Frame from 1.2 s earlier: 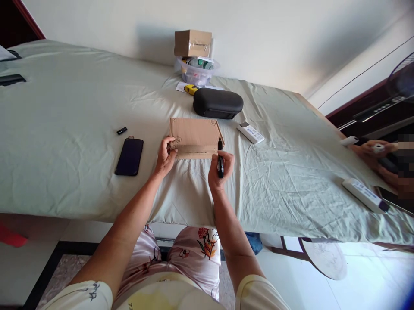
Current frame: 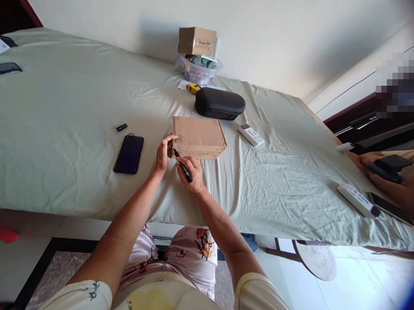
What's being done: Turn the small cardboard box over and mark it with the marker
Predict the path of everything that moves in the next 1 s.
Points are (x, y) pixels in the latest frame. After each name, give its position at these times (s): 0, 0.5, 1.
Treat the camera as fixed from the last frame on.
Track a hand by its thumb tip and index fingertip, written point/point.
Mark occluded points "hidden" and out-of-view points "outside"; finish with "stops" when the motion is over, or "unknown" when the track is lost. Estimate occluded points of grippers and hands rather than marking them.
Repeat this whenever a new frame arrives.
black marker pen: (183, 166) (231, 156) (227, 157)
right hand: (178, 164)/(175, 159) (224, 153)/(229, 145) (214, 159)/(223, 153)

